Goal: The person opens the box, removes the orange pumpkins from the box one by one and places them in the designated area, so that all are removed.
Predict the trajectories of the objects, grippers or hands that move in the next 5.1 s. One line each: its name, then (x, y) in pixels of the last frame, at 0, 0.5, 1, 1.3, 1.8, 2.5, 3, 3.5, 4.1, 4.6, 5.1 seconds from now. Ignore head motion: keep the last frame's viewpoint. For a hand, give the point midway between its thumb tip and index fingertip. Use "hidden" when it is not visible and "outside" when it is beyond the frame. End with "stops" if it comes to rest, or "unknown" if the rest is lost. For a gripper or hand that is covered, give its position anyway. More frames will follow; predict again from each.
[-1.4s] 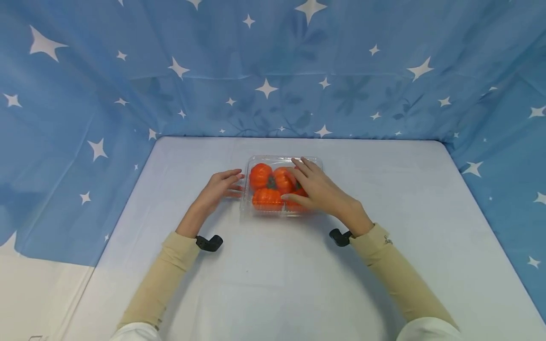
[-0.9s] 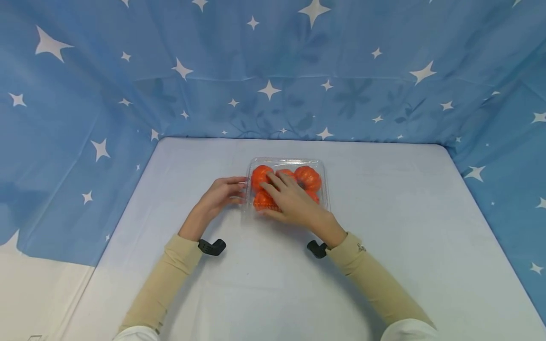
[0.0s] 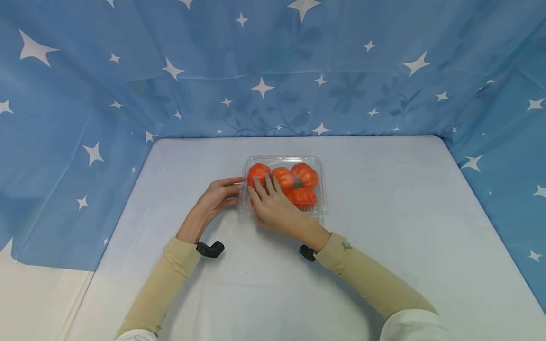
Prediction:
clear plastic clamshell box: (282, 188) (282, 186) (283, 186) (283, 186) (283, 186) (284, 187) (283, 185) (282, 181) (278, 175) stops
right hand: (256, 201) (257, 198) (263, 203) (279, 204) (308, 197) (324, 196) (323, 184) (327, 152) (322, 139) (318, 139) (314, 141)

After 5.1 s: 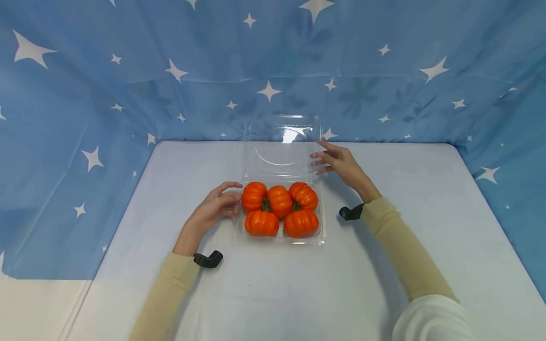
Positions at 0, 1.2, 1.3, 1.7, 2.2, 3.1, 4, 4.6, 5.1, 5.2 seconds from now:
small orange pumpkin: (303, 196) (303, 196) (303, 196) (303, 196) (303, 197) (303, 195) (305, 190) (318, 183) (336, 175) (338, 174)
right hand: (322, 147) (324, 168) (325, 171) (325, 179) (312, 196) (303, 203) (310, 194) (323, 185) (341, 175) (343, 175)

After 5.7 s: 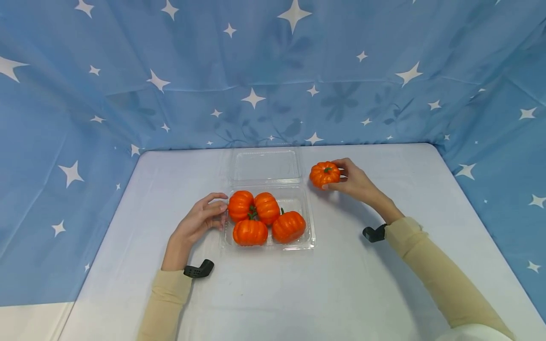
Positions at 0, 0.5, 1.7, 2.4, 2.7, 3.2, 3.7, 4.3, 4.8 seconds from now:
right hand: (334, 175) (331, 171) (341, 171) (317, 190) (303, 198) (291, 209) (285, 225) (284, 232) (287, 231)

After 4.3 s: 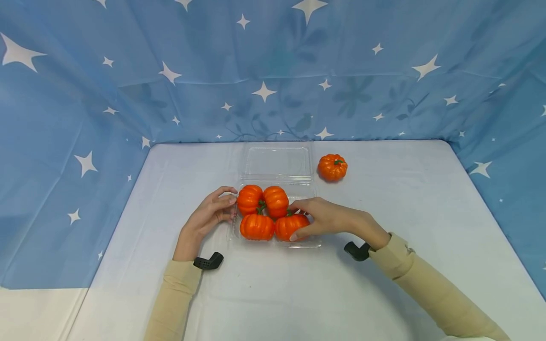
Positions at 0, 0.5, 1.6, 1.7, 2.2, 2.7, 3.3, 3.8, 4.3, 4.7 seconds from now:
small orange pumpkin: (292, 227) (293, 226) (319, 184) (322, 181) (347, 166) (364, 159) (366, 170) (360, 174) stops
right hand: (294, 227) (297, 227) (326, 188) (329, 185) (352, 170) (369, 165) (373, 173) (366, 178) (366, 173) (360, 171)

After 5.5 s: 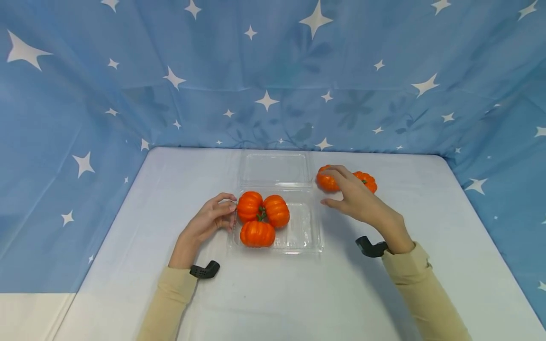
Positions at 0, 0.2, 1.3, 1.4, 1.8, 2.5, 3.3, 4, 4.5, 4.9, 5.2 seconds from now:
small orange pumpkin: (276, 211) (276, 211) (278, 212) (279, 213) (283, 216) (287, 219) (290, 214) (308, 205) (329, 198) (338, 206) (334, 206)
right hand: (327, 188) (317, 190) (274, 209) (277, 210) (284, 215) (291, 219) (297, 213) (315, 207) (339, 200) (348, 207) (343, 207)

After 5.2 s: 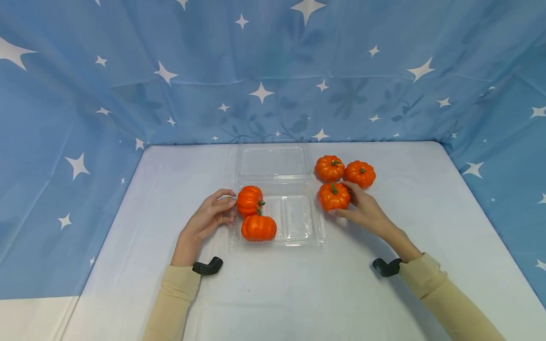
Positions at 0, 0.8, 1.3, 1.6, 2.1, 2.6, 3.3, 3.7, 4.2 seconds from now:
right hand: (342, 197) (339, 195) (338, 193) (339, 191) (328, 191) (303, 196) (271, 212) (265, 220) (268, 230)

